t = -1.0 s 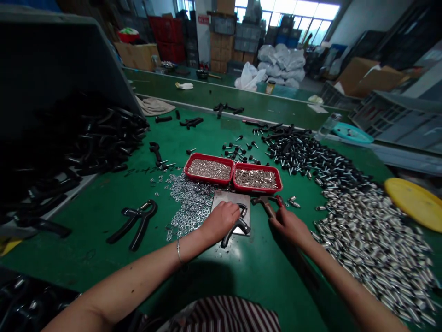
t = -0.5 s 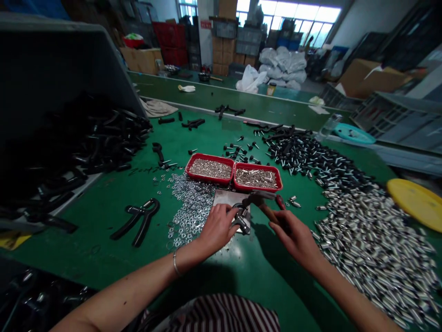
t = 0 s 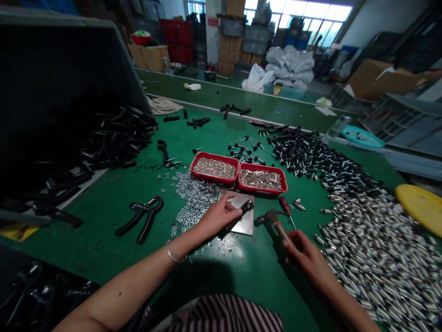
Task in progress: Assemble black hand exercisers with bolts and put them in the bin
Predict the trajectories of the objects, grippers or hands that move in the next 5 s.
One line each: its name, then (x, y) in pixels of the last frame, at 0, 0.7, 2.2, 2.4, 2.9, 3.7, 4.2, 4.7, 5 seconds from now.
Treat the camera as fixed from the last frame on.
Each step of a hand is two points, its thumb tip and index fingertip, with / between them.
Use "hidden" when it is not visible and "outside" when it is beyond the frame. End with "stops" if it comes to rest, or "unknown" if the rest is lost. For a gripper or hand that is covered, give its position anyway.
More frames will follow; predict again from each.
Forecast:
black hand exerciser: (236, 217) (232, 216) stops
wooden-handled claw hammer: (288, 244) (264, 231) (264, 231) (264, 231) (264, 231) (264, 231) (264, 231) (282, 253) (271, 235)
red-handled screwdriver: (287, 210) (290, 203) hidden hidden (278, 218) stops
left hand: (239, 211)/(236, 195) (231, 218)/(230, 205) (202, 157)/(202, 158) (193, 164)/(197, 163) (233, 206)/(231, 206) (214, 176)/(215, 176) (210, 165)/(211, 166) (209, 160)/(210, 160) (208, 164)/(209, 164)
right hand: (286, 238)/(284, 239) (289, 209)/(291, 207) (226, 163)/(225, 164) (242, 173)/(241, 175) (248, 209)/(249, 213) (233, 208)/(235, 210) (233, 209)/(234, 211) (284, 256)/(292, 261) (270, 241)/(269, 242)

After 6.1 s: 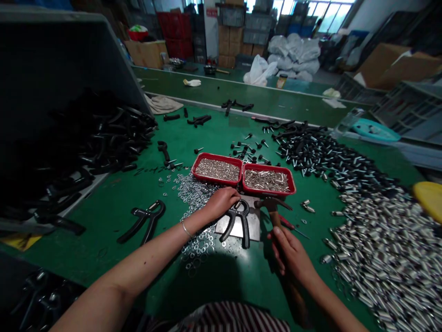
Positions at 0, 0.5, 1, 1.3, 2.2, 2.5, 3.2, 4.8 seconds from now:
black hand exerciser: (237, 220) (239, 221) (239, 222) (236, 223) (133, 225) (141, 222) stops
wooden-handled claw hammer: (282, 240) (285, 229) (267, 211) (268, 219) (297, 246) stops
silver metal spring: hidden hidden hidden hidden (304, 206) (309, 208) (255, 222) (253, 246)
left hand: (239, 198)/(240, 199) (241, 201)/(240, 202) (236, 220)/(239, 216) (236, 222)/(228, 217) (170, 203)/(172, 201) (181, 198)/(180, 199) (181, 198)/(187, 195) (126, 167)/(130, 166)
right hand: (275, 229)/(269, 237) (276, 226)/(272, 224) (261, 205)/(262, 213) (263, 219)/(265, 227) (288, 240)/(282, 230) (310, 210)/(311, 210) (261, 217)/(260, 210) (261, 241)/(258, 237)

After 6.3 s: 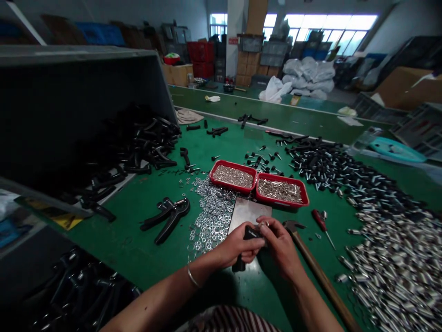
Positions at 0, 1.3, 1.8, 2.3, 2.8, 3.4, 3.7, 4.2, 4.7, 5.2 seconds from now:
black exerciser handle: (246, 245) (223, 198) (247, 220) (246, 222) (250, 221) (248, 230) (246, 231) (247, 227) (245, 226) (248, 223)
silver metal spring: (263, 226) (219, 190) (245, 205) (244, 202) (248, 201) (243, 203) (244, 206) (242, 204) (246, 211) (244, 207)
bolt with black knob: hidden hidden hidden hidden (325, 185) (267, 224) (259, 225) (253, 221) (251, 224) (252, 220)
left hand: (262, 240)/(256, 233) (226, 192)/(228, 195) (251, 206)/(250, 207) (252, 204)/(253, 207) (255, 203)/(253, 210) (251, 205)/(251, 210) (252, 210)/(253, 213) (249, 209)/(246, 212) (251, 215)/(248, 219) (250, 212)/(252, 212)
right hand: (262, 226)/(262, 226) (238, 198)/(237, 199) (255, 215)/(251, 216) (263, 225)/(257, 212) (324, 189)/(322, 185) (270, 226)/(269, 220) (263, 232)/(263, 226) (254, 222)/(254, 225) (254, 223)/(244, 242) (255, 222)/(253, 233)

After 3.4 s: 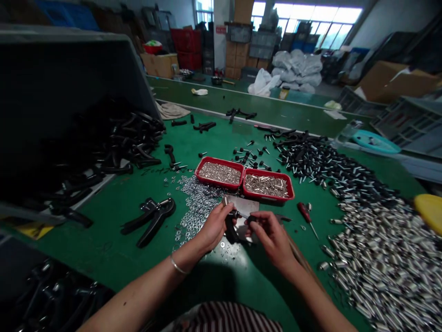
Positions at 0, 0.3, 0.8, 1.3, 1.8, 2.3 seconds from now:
bolt with black knob: (250, 221) (243, 222) (237, 218) (236, 222) (236, 218) (239, 217)
left hand: (235, 203)/(236, 207) (235, 208)/(237, 210) (233, 206)/(231, 210) (235, 213)/(232, 217) (234, 209)/(237, 210) (234, 208)/(235, 209)
right hand: (252, 223)/(252, 217) (247, 229)/(247, 222) (237, 220)/(238, 222) (238, 220)/(229, 240) (239, 220)/(237, 231) (241, 222)/(241, 221)

